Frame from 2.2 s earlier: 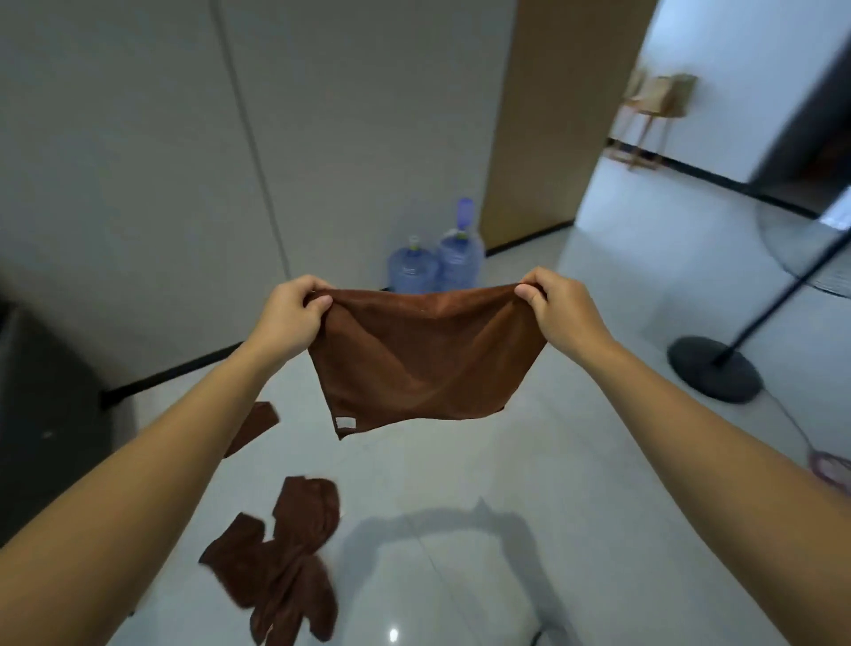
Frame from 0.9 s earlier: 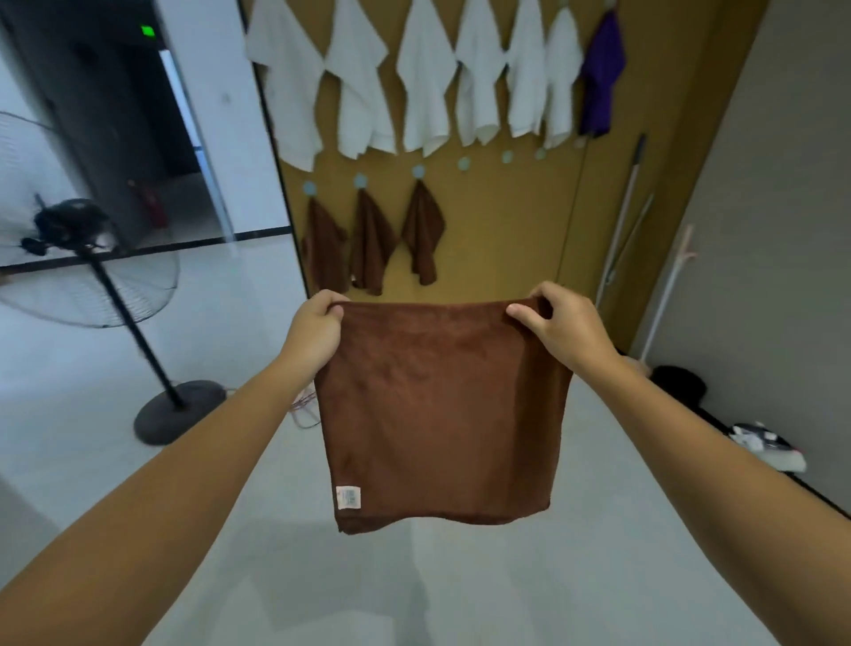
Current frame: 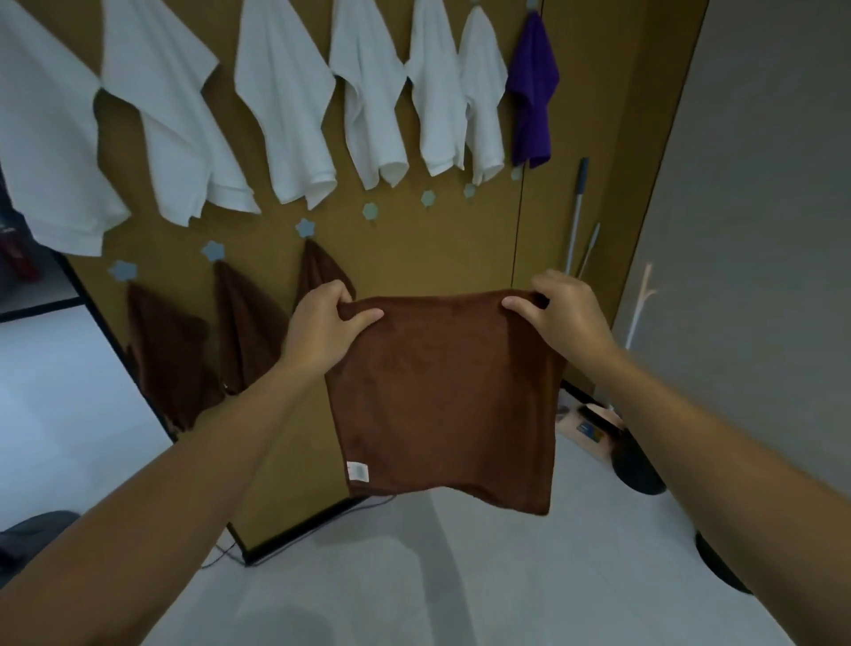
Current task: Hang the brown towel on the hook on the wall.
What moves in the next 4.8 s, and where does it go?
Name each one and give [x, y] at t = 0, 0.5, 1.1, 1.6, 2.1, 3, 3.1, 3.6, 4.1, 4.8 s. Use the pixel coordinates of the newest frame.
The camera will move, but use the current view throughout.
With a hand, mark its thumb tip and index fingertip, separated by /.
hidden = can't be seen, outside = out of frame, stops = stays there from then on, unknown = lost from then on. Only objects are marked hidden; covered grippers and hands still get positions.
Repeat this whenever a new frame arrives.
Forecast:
brown towel with white label: [445, 397] [425, 343] [394, 312] [376, 296] [369, 300] [376, 307] [374, 308] [378, 308] [376, 308] [380, 302]
left hand: [381, 308]/[345, 316] [386, 266]/[394, 259] [359, 250]/[379, 242] [373, 226]/[370, 227] [359, 230]/[364, 219] [376, 241]/[363, 234] [369, 242]/[361, 237] [368, 239]/[365, 240] [371, 245]/[362, 247] [378, 253]/[371, 228]
right hand: [506, 302]/[543, 313] [474, 244]/[468, 246] [429, 228]/[416, 229] [399, 221]/[402, 220] [393, 219]/[385, 217] [379, 236]/[380, 231] [381, 236]/[383, 232] [387, 233]/[385, 234] [384, 238]/[387, 241] [388, 243]/[383, 226]

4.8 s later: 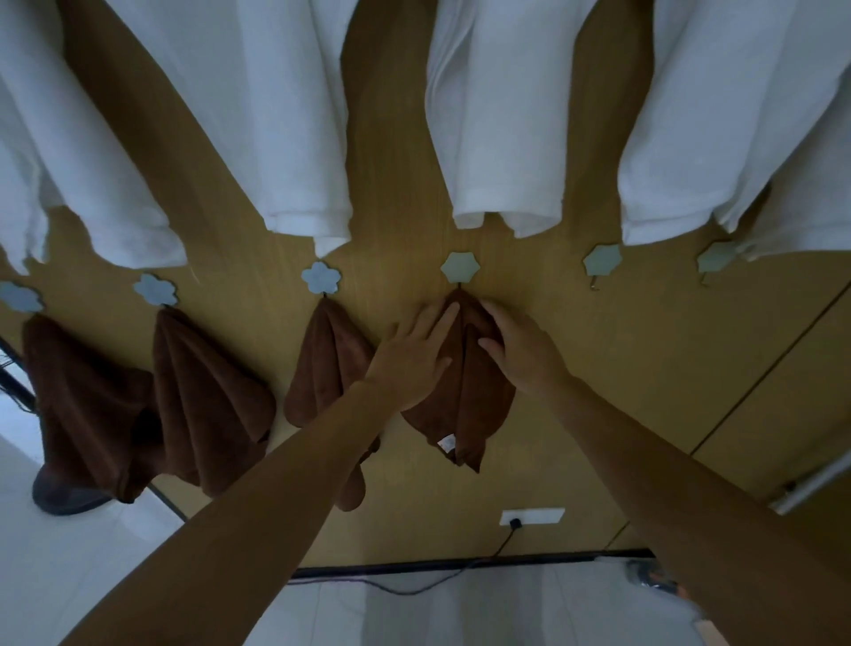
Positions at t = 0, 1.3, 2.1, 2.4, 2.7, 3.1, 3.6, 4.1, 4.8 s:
brown towel with white label: [461, 380] [445, 366] [445, 366] [445, 366] hidden hidden hidden hidden hidden
left hand: [448, 357]/[451, 302] [474, 478]/[433, 394] unknown
right hand: [478, 336]/[482, 296] [511, 467]/[526, 382] unknown

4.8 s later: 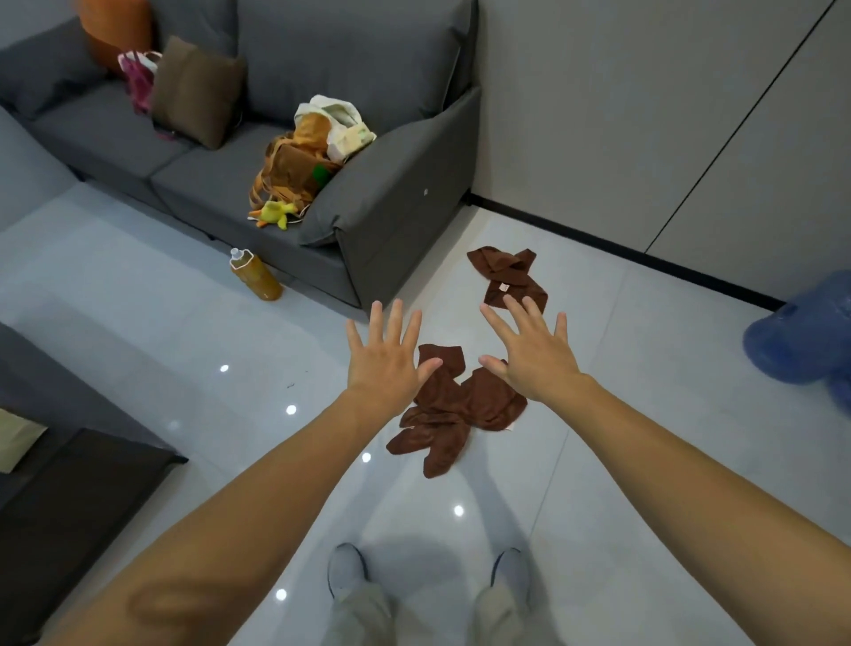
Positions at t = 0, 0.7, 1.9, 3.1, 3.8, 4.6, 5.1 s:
brown towel with white label: [435, 436] [435, 436] [441, 439] [438, 404] [455, 406] [448, 382] [450, 388]
left hand: [442, 354]/[418, 303] [424, 385]/[416, 355] [439, 418]/[435, 396] [445, 368]/[443, 374] [454, 384]/[462, 386] [434, 357]/[446, 361] [426, 355]/[435, 358]
right hand: [478, 351]/[485, 299] [438, 389]/[443, 360] [455, 424]/[457, 422] [454, 395]/[453, 395] [466, 381]/[467, 375] [471, 382]/[466, 389] [484, 369]/[481, 365]

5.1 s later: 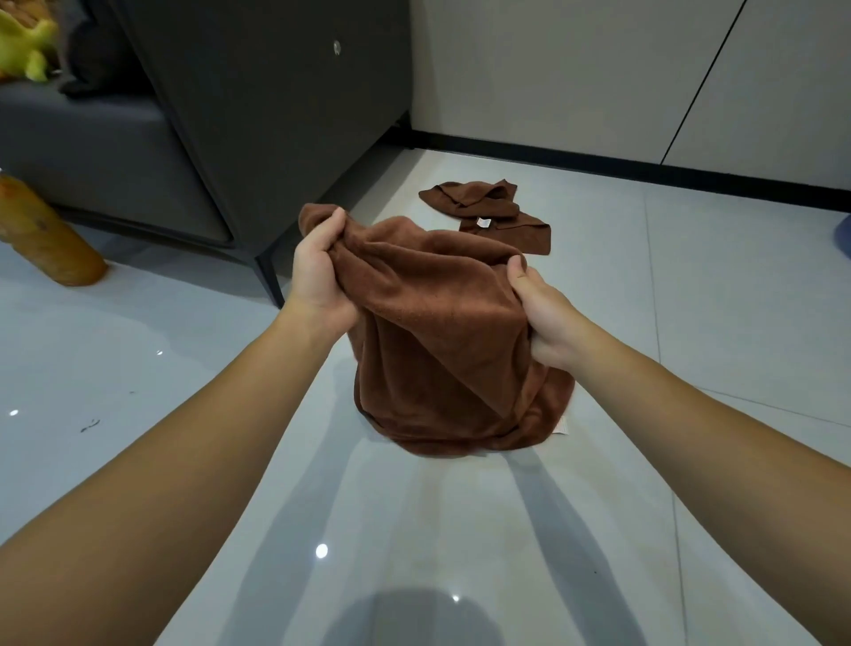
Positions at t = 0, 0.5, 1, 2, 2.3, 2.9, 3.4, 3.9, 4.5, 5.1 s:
brown towel with white label: [432, 320] [443, 343] [424, 326] [435, 295] [428, 305] [441, 294] [448, 223] [431, 201] hidden hidden
left hand: [353, 216]/[381, 225] [366, 246]/[369, 251] [356, 237]/[349, 240] [298, 206]/[287, 179] [286, 215]/[273, 206] [308, 199]/[309, 200] [299, 120]/[293, 101] [282, 76]/[268, 58] unknown
right hand: [509, 256]/[494, 266] [497, 296]/[482, 264] [538, 248]/[519, 230] [579, 202]/[578, 163] [566, 223]/[555, 214] [575, 196]/[573, 198] [593, 127]/[600, 112] [587, 94]/[597, 80] unknown

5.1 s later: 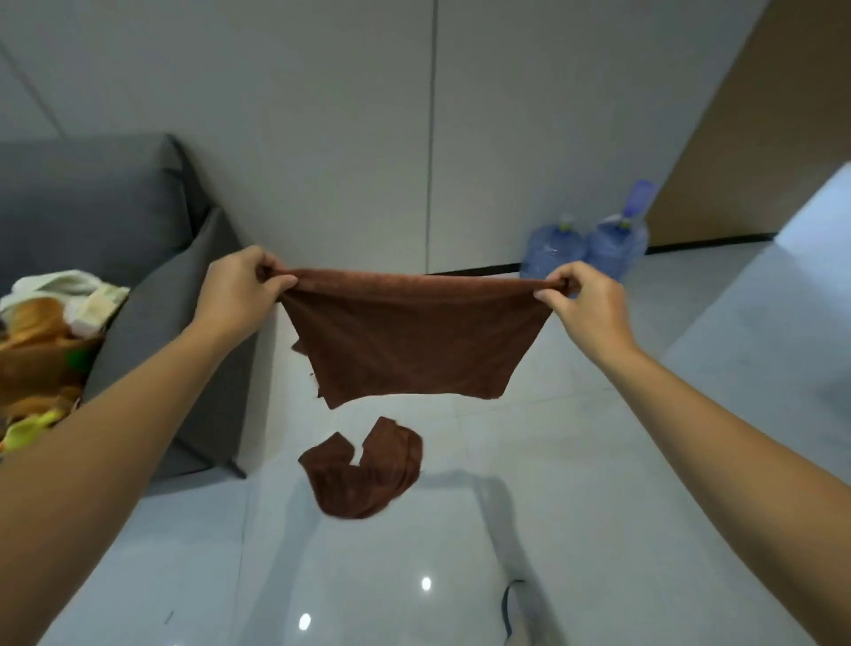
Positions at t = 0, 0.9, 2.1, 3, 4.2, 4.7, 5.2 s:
brown towel with white label: [415, 333] outside hidden hidden hidden hidden hidden
left hand: [294, 274]/[282, 272] outside unknown

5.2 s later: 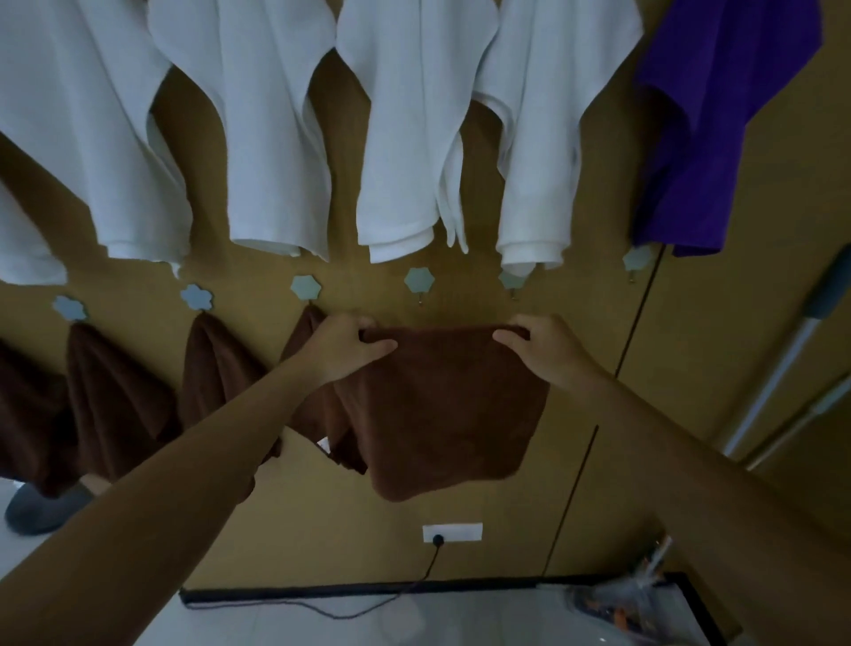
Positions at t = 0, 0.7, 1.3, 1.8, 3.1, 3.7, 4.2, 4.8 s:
brown towel with white label: [441, 406] [421, 391] [420, 371] [425, 381] [427, 373] [424, 378] [422, 387] [422, 387]
left hand: [395, 341]/[379, 353] [369, 323]/[399, 312] [376, 317]/[397, 288] [406, 325]/[410, 314] [413, 330]/[407, 306] [408, 339]/[396, 308] [370, 363]/[357, 310] [59, 595]/outside
right hand: [495, 332]/[497, 342] [478, 321]/[445, 322] [454, 308]/[438, 294] [422, 325]/[435, 311] [434, 321]/[442, 313] [433, 331]/[452, 306] [400, 361]/[417, 310] [135, 539]/[122, 444]

